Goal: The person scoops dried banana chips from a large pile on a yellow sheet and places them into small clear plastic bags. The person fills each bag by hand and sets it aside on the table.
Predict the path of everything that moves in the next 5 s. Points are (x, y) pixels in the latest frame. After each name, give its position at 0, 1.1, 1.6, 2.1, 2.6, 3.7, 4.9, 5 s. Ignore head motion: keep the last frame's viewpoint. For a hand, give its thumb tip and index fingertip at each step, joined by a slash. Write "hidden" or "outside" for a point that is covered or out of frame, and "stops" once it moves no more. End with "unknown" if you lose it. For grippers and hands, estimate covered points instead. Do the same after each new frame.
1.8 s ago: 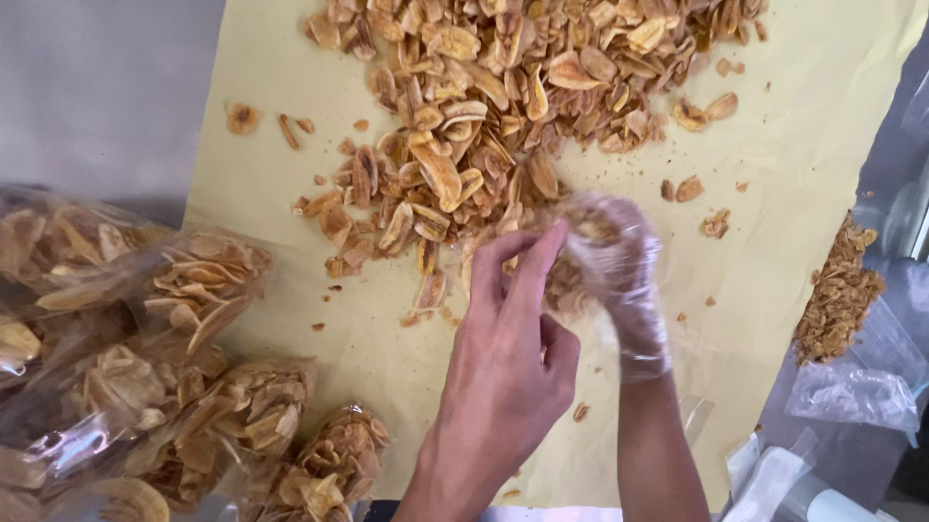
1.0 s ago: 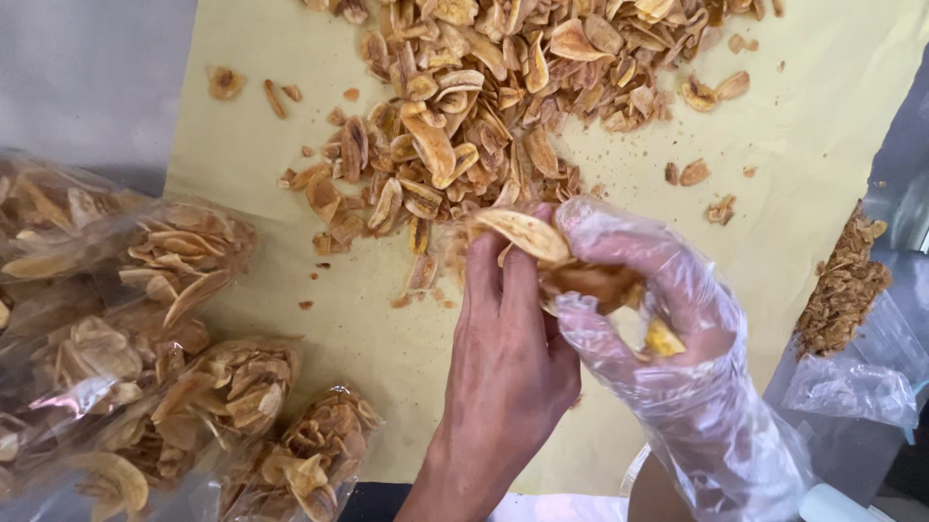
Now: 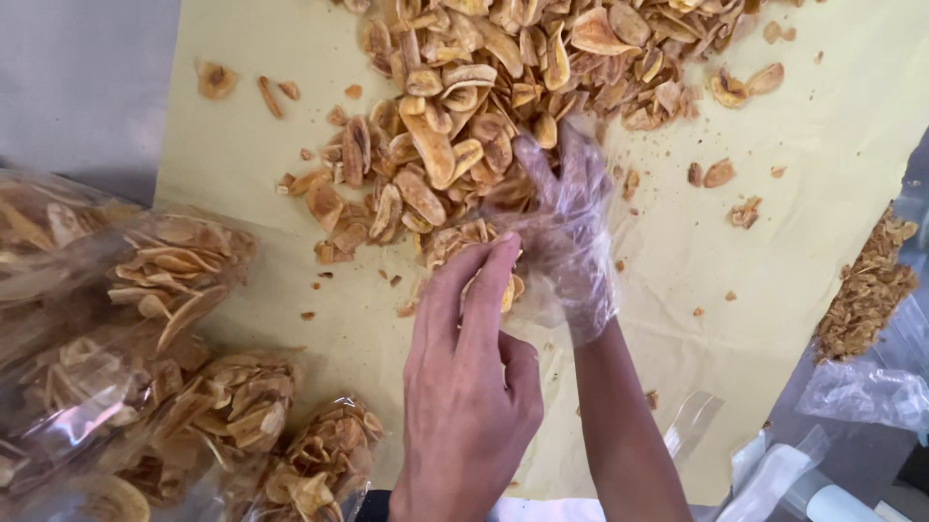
clear plastic bag of banana chips: (472, 264) (470, 263) (503, 362) (485, 467) outside (415, 452) stops
small clear plastic bag: (690, 426) (690, 426) (690, 426) (690, 426) (690, 426) (665, 429) outside outside
handful of banana chips: (530, 181) (604, 285) (510, 340) hidden hidden hidden hidden hidden
left hand: (502, 332)/(504, 236) (518, 331)/(515, 228) (488, 459)/(517, 377) outside/(498, 476) outside/(502, 484) outside/(547, 485) outside outside
right hand: (493, 216)/(530, 149) (604, 313)/(644, 270) (641, 420)/(621, 407) (541, 492)/(548, 486) outside/(622, 512) (630, 437)/(608, 424) outside outside

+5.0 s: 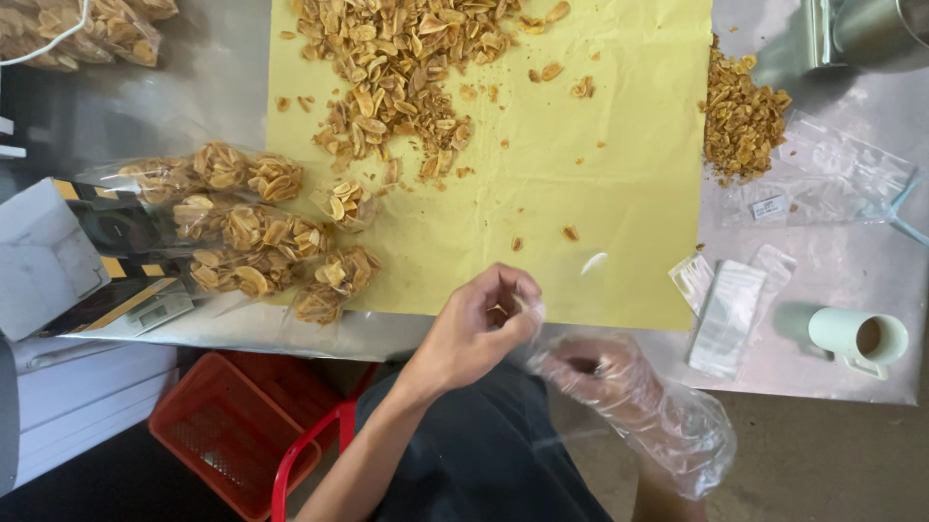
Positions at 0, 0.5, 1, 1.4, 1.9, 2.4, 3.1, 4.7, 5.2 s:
small clear plastic bag: (559, 341) (565, 342) (563, 315) (514, 271) (526, 194) (588, 256) (578, 258) hidden hidden
large pile of banana chips: (395, 51) (395, 51) (395, 51) (395, 51) (395, 51) (395, 51) (395, 51) outside outside
left hand: (537, 316)/(535, 303) (559, 307)/(549, 286) (546, 330)/(546, 317) (510, 283)/(515, 241) (564, 322)/(586, 283) (598, 346)/(593, 343) (568, 336)/(572, 324) unknown
right hand: (550, 370)/(544, 365) (569, 306)/(572, 302) (584, 326)/(574, 314) (583, 303)/(589, 280) (612, 305)/(598, 267) (602, 305)/(622, 271) (578, 269)/(589, 231) (408, 93)/(406, 75) (309, 77)/(274, 49)

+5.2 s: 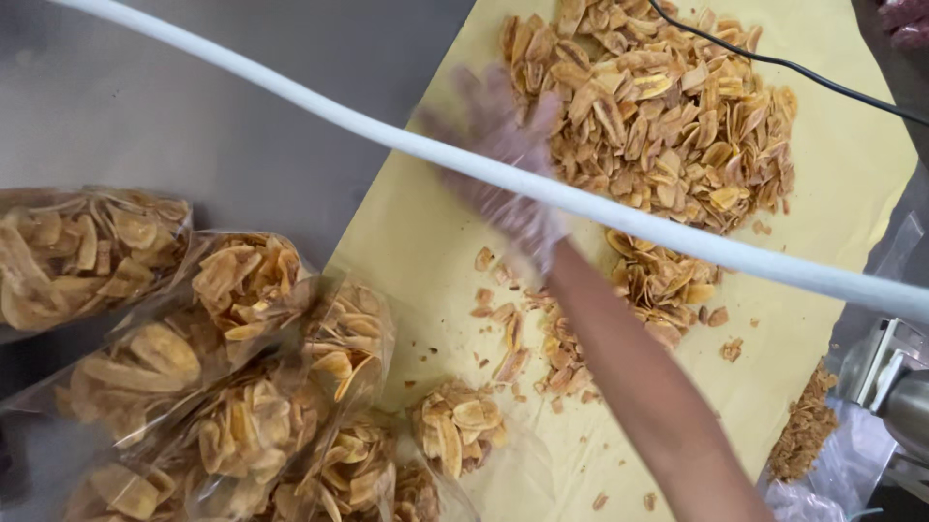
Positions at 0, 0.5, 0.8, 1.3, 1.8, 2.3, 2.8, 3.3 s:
small clear plastic bag: hidden hidden outside (690, 479) (773, 481) (766, 481) (763, 487) (754, 476)
handful of banana chips: hidden hidden hidden (624, 305) (782, 383) (899, 513) (836, 450) (768, 462)
large pile of banana chips: (653, 130) (701, 163) (710, 213) (723, 290) stops
right hand: (457, 148)/(440, 85) (593, 216)/(595, 181) (634, 305)/(634, 267) (620, 351)/(672, 273) (766, 376)/(775, 352) outside (817, 504)/(860, 504) (607, 405)/(692, 355)

